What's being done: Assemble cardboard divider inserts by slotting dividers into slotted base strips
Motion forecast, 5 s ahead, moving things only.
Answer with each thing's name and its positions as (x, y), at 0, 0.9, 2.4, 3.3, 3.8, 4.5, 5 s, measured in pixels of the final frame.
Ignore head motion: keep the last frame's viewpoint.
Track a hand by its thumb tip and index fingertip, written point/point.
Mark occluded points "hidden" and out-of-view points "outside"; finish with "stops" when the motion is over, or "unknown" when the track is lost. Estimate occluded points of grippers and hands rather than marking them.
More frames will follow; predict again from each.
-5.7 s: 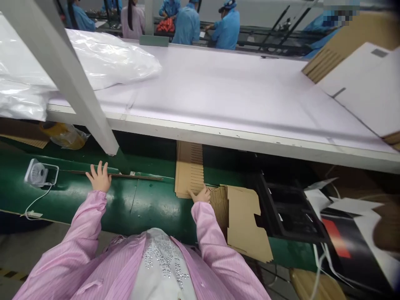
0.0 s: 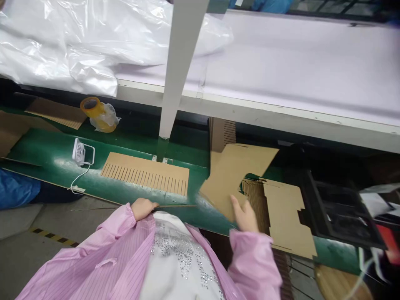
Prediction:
long slotted cardboard strip: (146, 173) (146, 173) (136, 168) (140, 164) (140, 162) (142, 161) (143, 160)
notched cardboard divider: (234, 175) (210, 184) (208, 187) (204, 184) (200, 187) (197, 187) (197, 190)
left hand: (153, 209)/(157, 206) (155, 210)/(160, 209) (146, 166)/(152, 166) (153, 161)/(159, 160) (152, 160)/(158, 160) (151, 159)/(156, 159) (151, 160)/(159, 156)
right hand: (230, 196)/(230, 196) (215, 208)/(218, 202) (210, 209)/(212, 204) (209, 212)/(210, 205) (207, 212)/(207, 206) (204, 209)/(205, 203) (206, 212)/(206, 207)

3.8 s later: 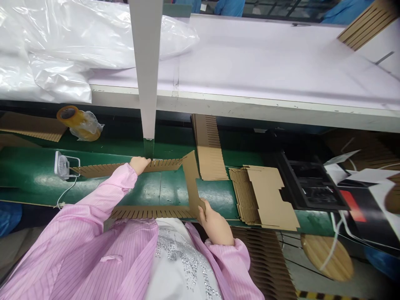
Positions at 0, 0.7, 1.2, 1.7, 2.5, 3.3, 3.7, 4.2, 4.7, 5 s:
long slotted cardboard strip: (144, 212) (144, 212) (144, 212) (142, 208) (132, 213) stops
notched cardboard divider: (191, 183) (188, 185) (188, 187) (189, 177) (187, 172) (195, 175) (193, 174) (188, 174) (185, 174) (184, 175)
left hand: (141, 164)/(147, 163) (140, 163)/(146, 163) (140, 165)/(148, 159) (167, 210)/(176, 205) (180, 214)/(184, 203) (180, 212)/(187, 209) stops
right hand: (201, 208)/(200, 201) (198, 205)/(198, 199) (200, 207)/(200, 202) (199, 194)/(201, 191) (195, 190)/(197, 187) (203, 190)/(205, 188) (201, 191)/(203, 189) (195, 193)/(197, 191) (191, 192)/(193, 189) (190, 193)/(190, 193)

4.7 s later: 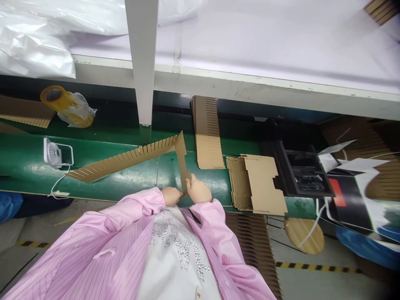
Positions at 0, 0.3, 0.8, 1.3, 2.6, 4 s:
long slotted cardboard strip: (125, 159) (125, 159) (125, 159) (124, 162) (126, 165) (137, 155)
long slotted cardboard strip: (125, 203) (125, 203) (124, 204) (140, 200) (140, 200) (133, 196)
notched cardboard divider: (182, 163) (181, 164) (181, 164) (181, 165) (182, 178) (181, 156)
left hand: (177, 199)/(183, 197) (178, 199)/(182, 197) (181, 202)/(183, 199) (161, 150)/(163, 140) (160, 157)/(168, 155) (131, 197)/(132, 194)
right hand: (188, 181)/(190, 177) (187, 181)/(187, 181) (186, 182)/(187, 183) (186, 184)/(190, 173) (185, 169)/(187, 155) (185, 166)/(184, 162)

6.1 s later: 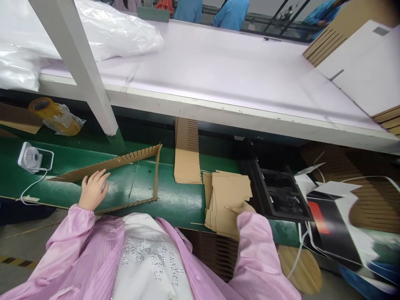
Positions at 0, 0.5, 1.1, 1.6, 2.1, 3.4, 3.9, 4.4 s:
long slotted cardboard strip: (106, 210) (89, 216) (79, 215) (80, 216) (78, 218) (84, 214) stops
bunch of notched cardboard dividers: (229, 203) (205, 207) (158, 217) stops
notched cardboard divider: hidden hidden (178, 175) (166, 167) (159, 171) hidden hidden (153, 175)
left hand: (107, 182)/(111, 174) (127, 200)/(131, 194) (144, 205)/(150, 198) (145, 206)/(151, 202) (144, 206)/(152, 202) (108, 164)/(112, 163) (108, 161)/(111, 161) (108, 163)/(113, 156)

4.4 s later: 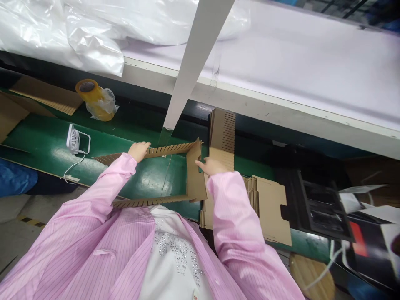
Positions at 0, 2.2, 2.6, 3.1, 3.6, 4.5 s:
long slotted cardboard strip: (147, 152) (160, 159) stops
long slotted cardboard strip: (132, 203) (125, 201) (125, 201) (125, 201) (125, 200) (128, 205)
notched cardboard divider: hidden (207, 178) (205, 177) (198, 172) (204, 177) (199, 178)
left hand: (145, 152)/(150, 145) (187, 206)/(188, 205) (187, 207)/(189, 206) (187, 205)/(189, 203) (189, 209)/(191, 208) (184, 213)/(186, 210)
right hand: (197, 164)/(204, 161) (219, 192)/(218, 196) (215, 185)/(215, 189) (207, 190)/(208, 192) (217, 186)/(216, 189) (207, 195)/(208, 198)

